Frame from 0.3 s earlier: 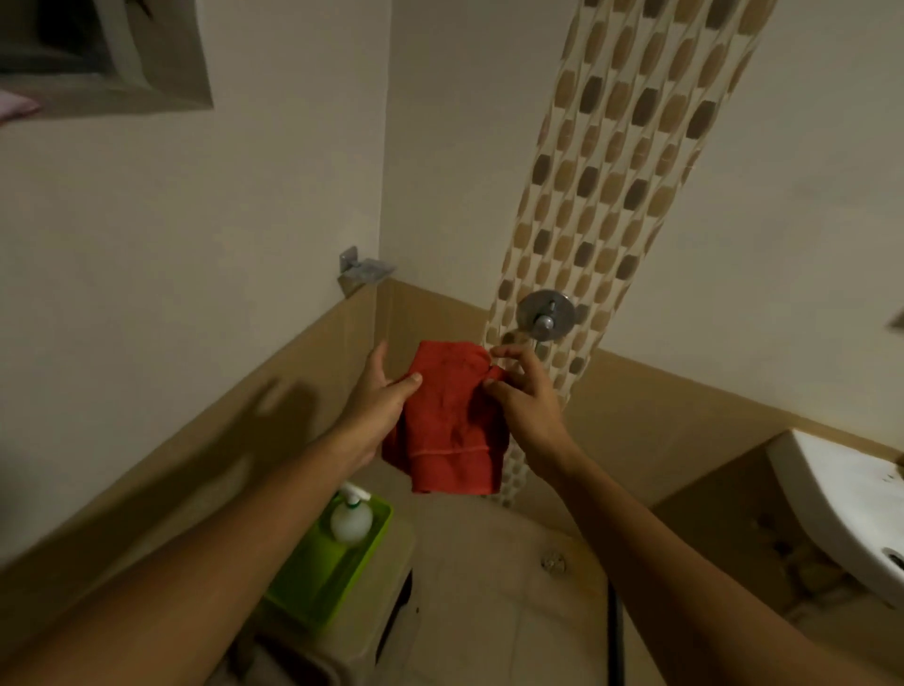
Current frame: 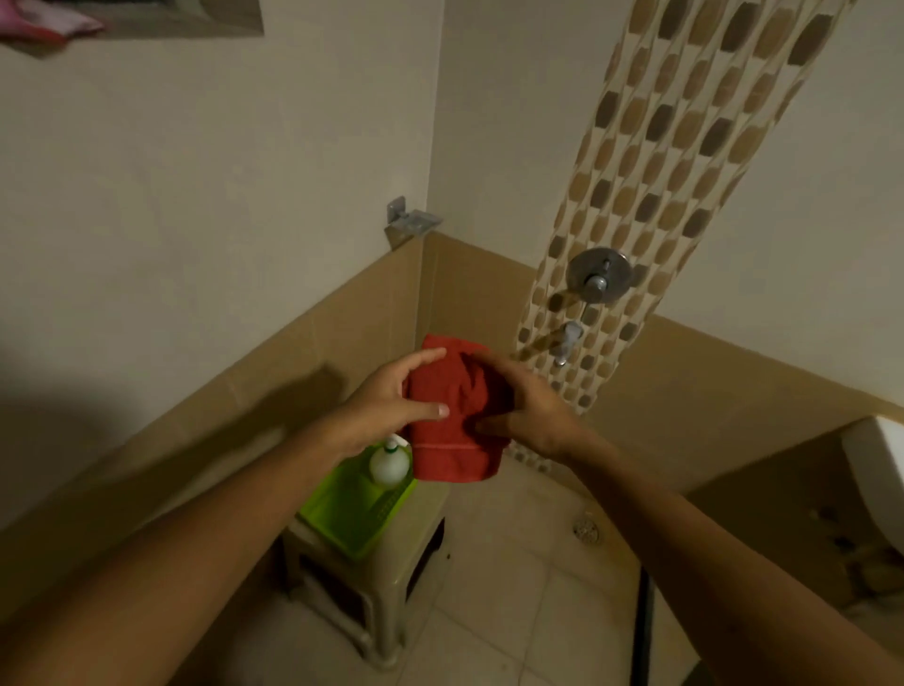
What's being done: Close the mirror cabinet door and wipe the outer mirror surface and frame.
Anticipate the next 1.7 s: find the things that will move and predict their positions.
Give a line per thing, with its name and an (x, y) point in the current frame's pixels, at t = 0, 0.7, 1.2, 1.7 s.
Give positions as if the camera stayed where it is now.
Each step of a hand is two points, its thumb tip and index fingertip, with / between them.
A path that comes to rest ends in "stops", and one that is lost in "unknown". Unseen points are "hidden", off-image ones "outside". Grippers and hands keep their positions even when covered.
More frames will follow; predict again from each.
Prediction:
red cloth: (456, 409) (382, 436) (357, 506) (350, 503)
left hand: (444, 416)/(452, 365) (368, 428)/(354, 413) (347, 499)/(352, 493) (324, 530)/(325, 521)
right hand: (475, 427)/(463, 370) (403, 454)/(405, 434) (368, 522)/(370, 514) (361, 534)/(364, 527)

